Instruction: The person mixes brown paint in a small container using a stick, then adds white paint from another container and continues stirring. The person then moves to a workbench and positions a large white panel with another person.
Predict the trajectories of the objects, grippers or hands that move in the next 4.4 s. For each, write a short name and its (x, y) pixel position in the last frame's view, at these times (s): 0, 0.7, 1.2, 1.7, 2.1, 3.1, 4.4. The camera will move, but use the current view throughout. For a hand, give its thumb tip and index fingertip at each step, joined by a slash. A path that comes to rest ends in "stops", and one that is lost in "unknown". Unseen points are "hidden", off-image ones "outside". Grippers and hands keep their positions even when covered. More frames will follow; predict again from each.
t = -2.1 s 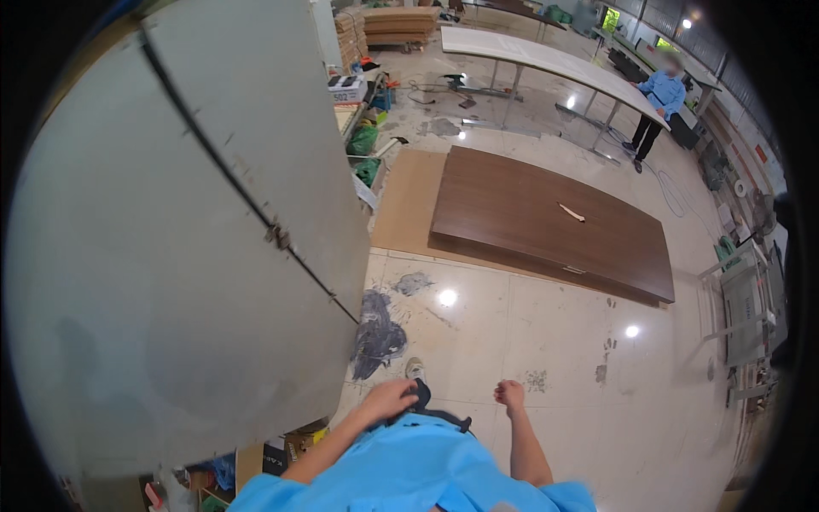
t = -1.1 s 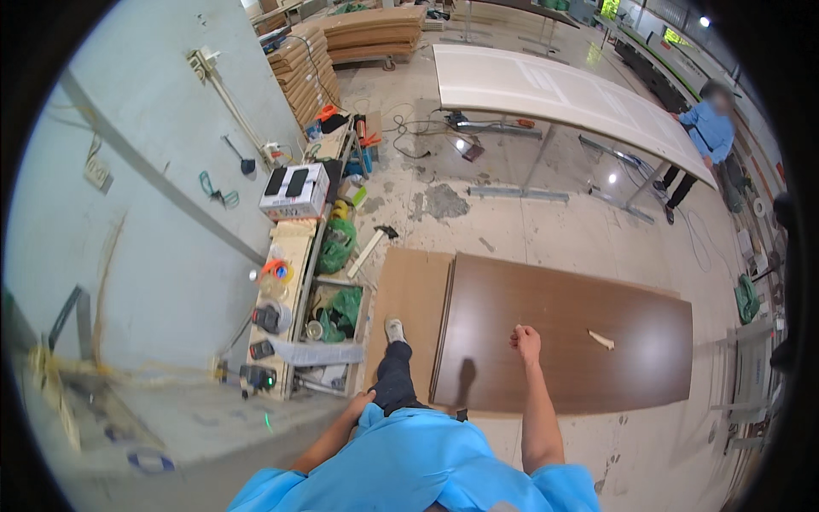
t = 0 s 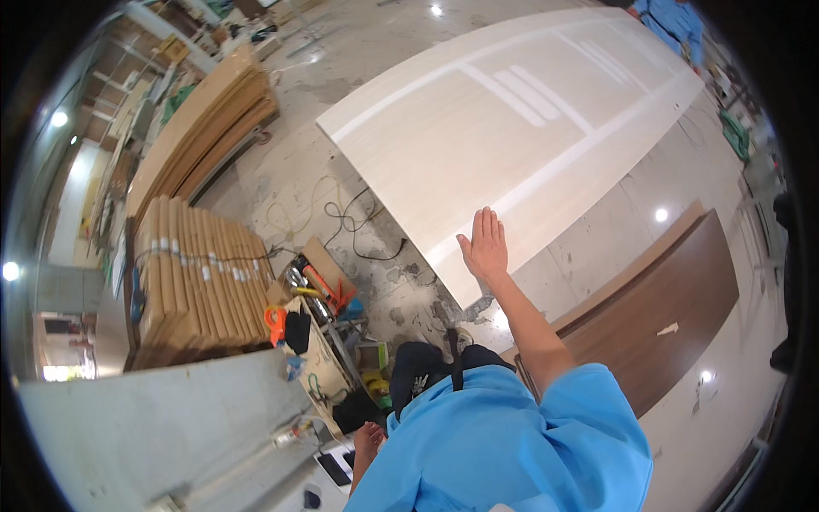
left hand: (367, 420)/(374, 422) (290, 226)/(294, 230) (329, 269)/(331, 277) (323, 240)/(328, 243) (340, 268)/(341, 274) (330, 274)/(335, 281) (351, 257)/(352, 262)
right hand: (461, 236)/(482, 212) (458, 191)/(487, 178) (465, 170)/(491, 160) (481, 147)/(508, 140) (407, 228)/(421, 202) (460, 176)/(483, 159) (411, 239)/(410, 221)

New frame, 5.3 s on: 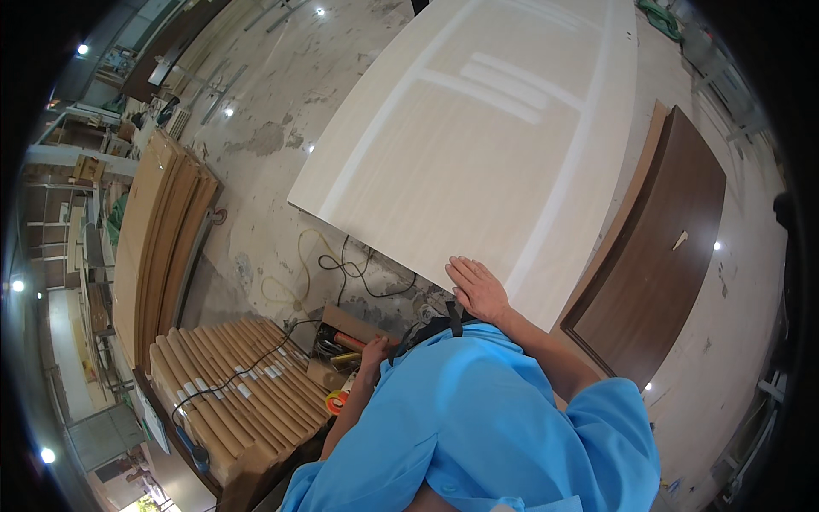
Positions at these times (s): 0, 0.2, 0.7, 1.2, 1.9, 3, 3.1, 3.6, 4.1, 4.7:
left hand: (385, 335)/(390, 340) (385, 333)/(390, 337) (363, 344)/(368, 345) (354, 352)/(359, 352) (364, 339)/(370, 343) (387, 350)/(390, 351) (387, 364)/(391, 364) (396, 356)/(401, 357) (394, 328)/(398, 329) (380, 356)/(386, 356)
right hand: (458, 291)/(449, 266) (456, 292)/(448, 266) (483, 150)/(506, 133) (481, 151)/(505, 133) (452, 221)/(463, 189) (386, 222)/(382, 193) (375, 206)/(372, 179) (440, 286)/(431, 258) (457, 288)/(453, 261) (497, 153)/(522, 137)

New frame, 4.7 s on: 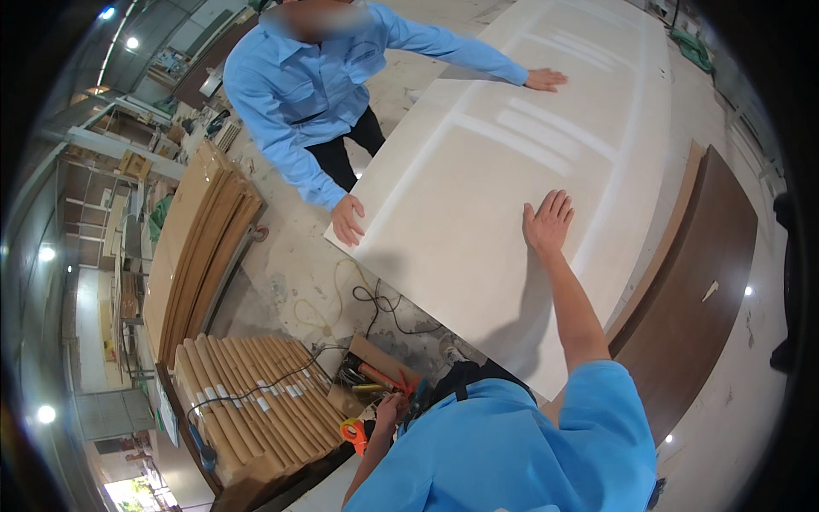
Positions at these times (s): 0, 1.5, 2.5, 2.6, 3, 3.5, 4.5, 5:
left hand: (399, 392)/(405, 393) (425, 401)/(431, 400) (382, 338)/(386, 340) (396, 337)/(399, 337) (459, 389)/(460, 386) (426, 411)/(426, 411) (460, 405)/(456, 402) (460, 405)/(455, 408)
right hand: (530, 205)/(556, 189) (523, 212)/(537, 191) (571, 494)/(572, 504) (573, 504)/(573, 511) (564, 424)/(563, 420) (533, 415)/(532, 412) (562, 434)/(559, 430) (552, 428)/(549, 426)

